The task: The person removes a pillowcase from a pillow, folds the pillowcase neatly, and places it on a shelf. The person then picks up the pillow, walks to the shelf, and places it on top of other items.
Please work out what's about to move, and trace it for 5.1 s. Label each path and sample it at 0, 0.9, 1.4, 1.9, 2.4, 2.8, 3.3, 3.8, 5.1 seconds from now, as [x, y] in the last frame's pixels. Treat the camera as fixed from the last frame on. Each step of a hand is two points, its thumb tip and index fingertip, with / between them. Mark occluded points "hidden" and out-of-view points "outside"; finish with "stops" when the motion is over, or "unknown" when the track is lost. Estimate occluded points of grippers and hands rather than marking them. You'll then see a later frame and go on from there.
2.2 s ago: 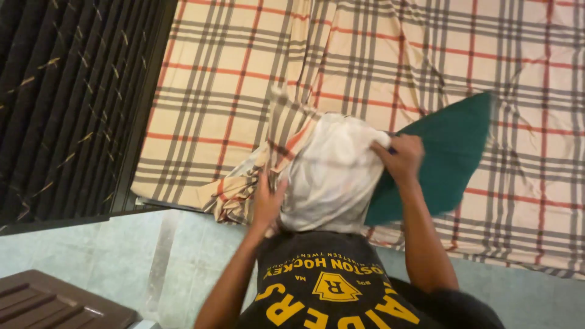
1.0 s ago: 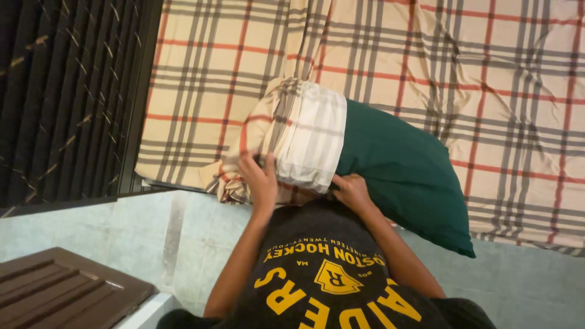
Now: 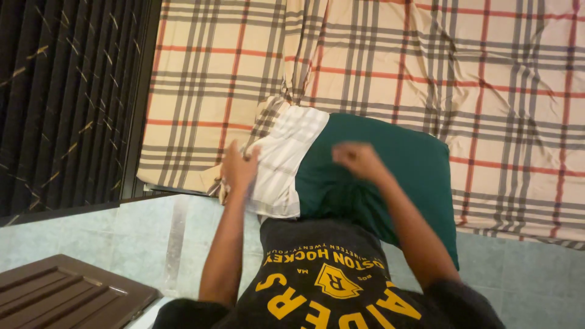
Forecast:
beige plaid pillowcase: [282, 157] [283, 151] [248, 143] [225, 152] [267, 202] [322, 167] [326, 152] [315, 149] [341, 162]
dark green pillow: [375, 181] [390, 175] [379, 156] [363, 132] [370, 155] stops
left hand: [256, 148]/[238, 143] [250, 89]/[247, 95] [121, 150]/[138, 151] [121, 197]/[131, 188] [280, 284]/[287, 280] [275, 177]/[280, 166] [249, 117]/[238, 135] [244, 150]/[244, 135] [292, 142]/[300, 125]
right hand: [335, 161]/[334, 156] [337, 171]/[334, 156] [368, 119]/[367, 110] [353, 106]/[353, 96] [283, 201]/[290, 161] [419, 139]/[400, 133] [396, 133]/[425, 97] [370, 146]/[369, 120] [392, 145]/[392, 139]

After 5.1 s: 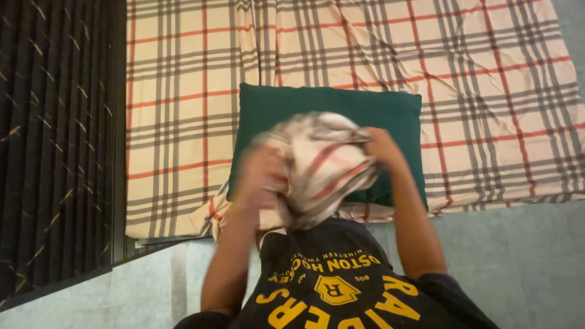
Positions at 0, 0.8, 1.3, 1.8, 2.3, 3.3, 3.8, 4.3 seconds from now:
beige plaid pillowcase: [318, 166] [316, 137] [330, 139] [289, 80] [328, 119] [363, 122] [366, 124] [414, 180]
left hand: [266, 156]/[270, 139] [275, 146]/[275, 128] [175, 128]/[165, 138] [23, 80]/[59, 69] [360, 160]/[352, 139] [321, 158]/[321, 151] [337, 161]/[341, 143] [333, 184]/[339, 176]
right hand: [361, 142]/[360, 137] [308, 185]/[312, 154] [517, 112]/[544, 99] unknown

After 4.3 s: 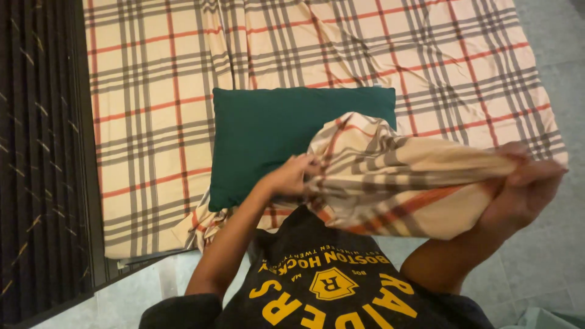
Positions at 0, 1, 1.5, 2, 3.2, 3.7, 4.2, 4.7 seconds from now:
beige plaid pillowcase: [398, 178] [314, 149] [312, 174] [331, 159] [294, 137] [295, 119] [309, 215] [303, 157]
left hand: [319, 188]/[324, 179] [197, 146]/[217, 140] [204, 194]/[219, 172] [233, 172]/[233, 158] [173, 97]/[184, 91] outside/[10, 149] [148, 257]/[154, 244] [214, 121]/[207, 126]
right hand: [508, 168]/[517, 186] [463, 100]/[450, 96] [437, 130]/[421, 123] [449, 131]/[436, 122] [414, 81]/[401, 97] unknown

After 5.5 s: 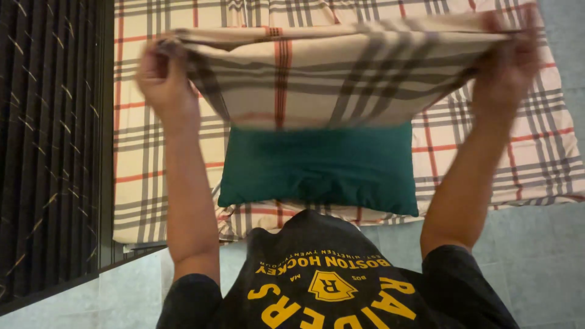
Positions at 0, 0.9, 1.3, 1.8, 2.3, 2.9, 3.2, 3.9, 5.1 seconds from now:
beige plaid pillowcase: [324, 78] [315, 128] [314, 131] [317, 131] [315, 133] [317, 135] [318, 139] [328, 126] [315, 125]
left hand: [185, 39]/[180, 49] [238, 165]/[232, 160] [236, 179]/[233, 174] [309, 144]/[305, 128] [268, 152]/[254, 139] [235, 167]/[228, 155] [240, 187]/[238, 172] [211, 145]/[218, 129] [241, 109]/[238, 112]
right hand: [506, 40]/[532, 9] [389, 173]/[391, 169] [388, 181]/[394, 175] [309, 151]/[309, 139] [365, 151]/[374, 137] [391, 171]/[405, 155] [391, 200]/[396, 172] [436, 145]/[435, 139] [385, 107]/[390, 108]

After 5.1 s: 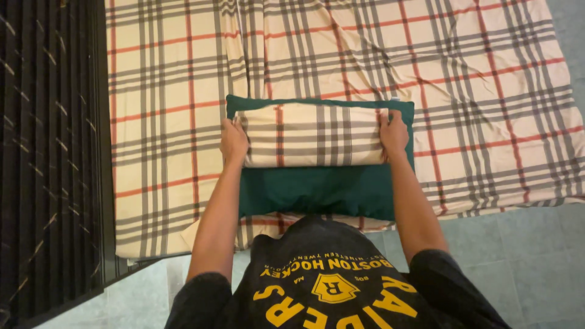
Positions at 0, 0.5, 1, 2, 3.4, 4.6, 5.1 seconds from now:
beige plaid pillowcase: [313, 135] [312, 135] [310, 136] [314, 138] [301, 137] [286, 138] [283, 138]
left hand: [237, 122]/[234, 125] [302, 130]/[299, 110] [276, 129]/[265, 113] [306, 119]/[299, 101] [321, 172]/[315, 151] [304, 154]/[296, 157] [299, 161]/[293, 162]
right hand: [384, 114]/[389, 114] [302, 131]/[307, 111] [325, 127]/[333, 110] [326, 136]/[330, 121] [338, 154]/[359, 132] [313, 172]/[306, 154] [287, 147]/[284, 132]

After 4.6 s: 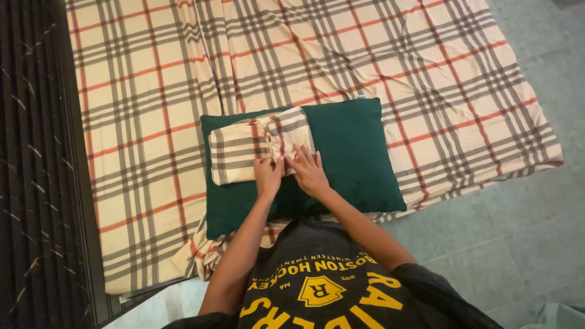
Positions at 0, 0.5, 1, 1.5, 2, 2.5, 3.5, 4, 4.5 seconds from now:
beige plaid pillowcase: [263, 144] [260, 145] [261, 146] [260, 146] [258, 145] [260, 147] [266, 161] [260, 161] [265, 165]
left hand: [283, 158]/[276, 162] [279, 164]/[273, 167] [284, 166]/[279, 171] [282, 172]/[278, 177] [290, 149]/[284, 133] [282, 155]/[278, 137] [264, 182]/[266, 177] [245, 175]/[229, 178] [251, 168]/[253, 173]
right hand: [294, 174]/[284, 157] [264, 153]/[259, 139] [268, 146]/[265, 131] [269, 139]/[267, 127] [286, 150]/[282, 132] [301, 161]/[316, 143] [297, 177]/[295, 170] [281, 179]/[287, 168] [277, 181]/[281, 176]

